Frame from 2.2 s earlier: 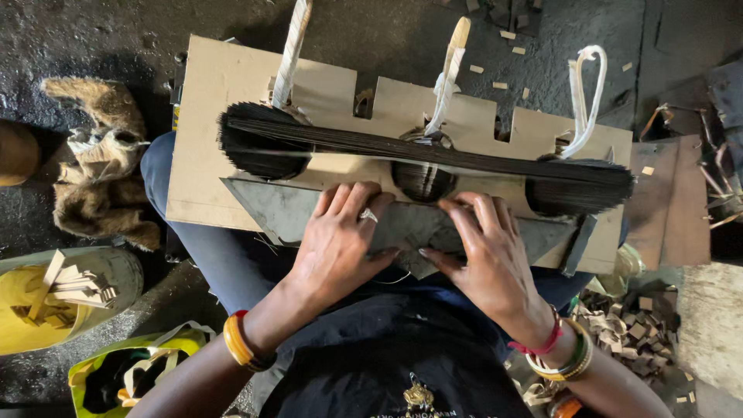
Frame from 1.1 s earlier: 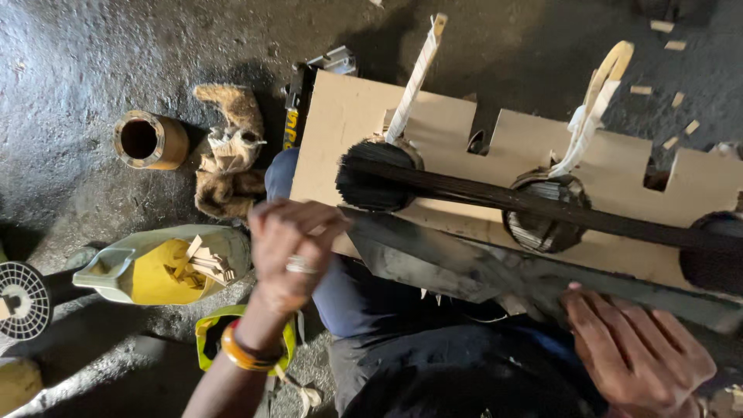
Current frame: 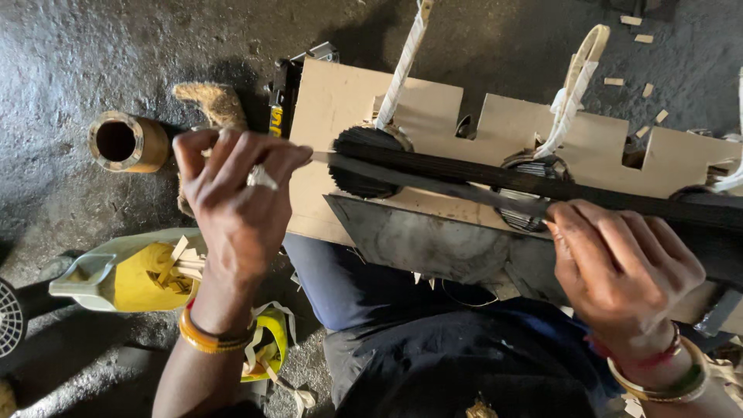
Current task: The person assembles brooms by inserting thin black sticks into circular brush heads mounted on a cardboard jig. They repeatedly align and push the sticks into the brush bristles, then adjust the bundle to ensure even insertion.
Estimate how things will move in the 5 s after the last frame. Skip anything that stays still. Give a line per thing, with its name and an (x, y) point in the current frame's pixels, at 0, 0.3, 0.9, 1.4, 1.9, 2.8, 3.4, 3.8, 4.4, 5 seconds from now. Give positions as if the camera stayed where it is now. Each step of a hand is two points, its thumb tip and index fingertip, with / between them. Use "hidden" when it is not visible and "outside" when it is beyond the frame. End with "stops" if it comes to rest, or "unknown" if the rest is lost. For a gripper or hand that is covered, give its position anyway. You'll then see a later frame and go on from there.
thin grey notched metal sheet: (520, 208) (516, 208) (531, 196) (536, 193) (535, 190) hidden hidden hidden hidden hidden
thin grey notched metal sheet: (517, 255) (517, 255) (517, 255) (517, 255) (517, 255) (517, 255) (517, 255) (517, 255) (517, 255) (501, 250)
left hand: (307, 143)/(299, 154) (293, 135)/(295, 141) (311, 151)/(304, 163) (332, 148)/(319, 175) (492, 196)/(515, 170) (467, 192)/(507, 123) (482, 208)/(531, 131) (482, 200)/(541, 118) (486, 263)/(503, 215) (468, 277)/(471, 212)
right hand: (558, 213)/(564, 207) (548, 218)/(555, 209) (576, 202)/(569, 191) (575, 207)/(581, 194) (577, 205)/(573, 185) (584, 193)/(556, 164) (605, 198)/(560, 180) (620, 182)/(564, 178) (548, 245)/(561, 211) (512, 282)/(540, 228)

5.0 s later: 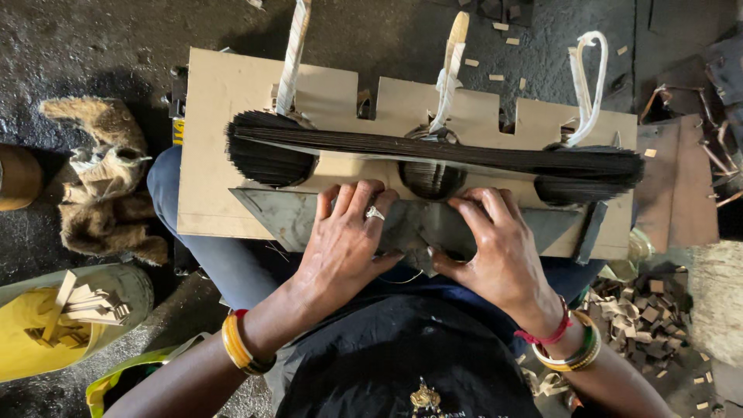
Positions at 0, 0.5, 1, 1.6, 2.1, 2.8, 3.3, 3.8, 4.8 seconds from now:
thin grey notched metal sheet: (420, 224) (417, 228) (429, 215) (427, 167) (423, 164) (428, 166) hidden hidden hidden
left hand: (396, 256)/(389, 192) (375, 252)/(405, 226) (409, 216)/(445, 191) (434, 184)/(475, 148) (407, 180)/(418, 153) (379, 173)/(385, 146) (343, 175)/(358, 159) (335, 172)/(349, 158) (400, 249)/(394, 193)
right hand: (435, 254)/(450, 199) (470, 247)/(475, 235) (626, 187)/(611, 186) (649, 175)/(639, 171) (634, 182)/(621, 169) (567, 194)/(590, 148) (533, 181)/(473, 170) (523, 172)/(454, 171) (451, 241)/(457, 190)

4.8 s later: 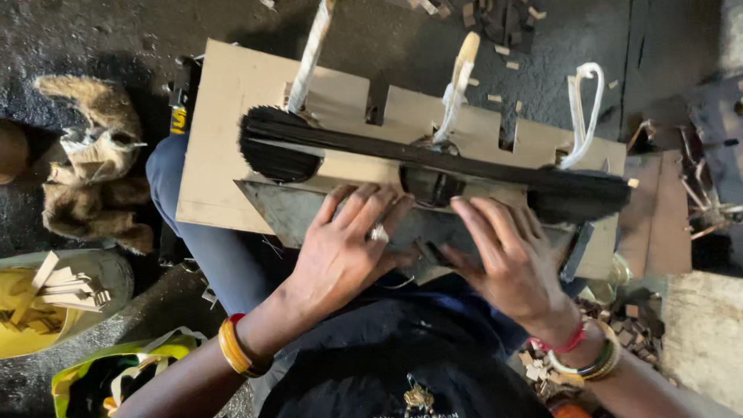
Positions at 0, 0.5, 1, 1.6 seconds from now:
left hand: (400, 252)/(400, 197) (400, 262)/(394, 215) (391, 268)/(402, 231) (234, 153)/(220, 158)
right hand: (448, 249)/(459, 200) (436, 268)/(455, 216) (438, 273)/(462, 244) (466, 244)/(471, 233)

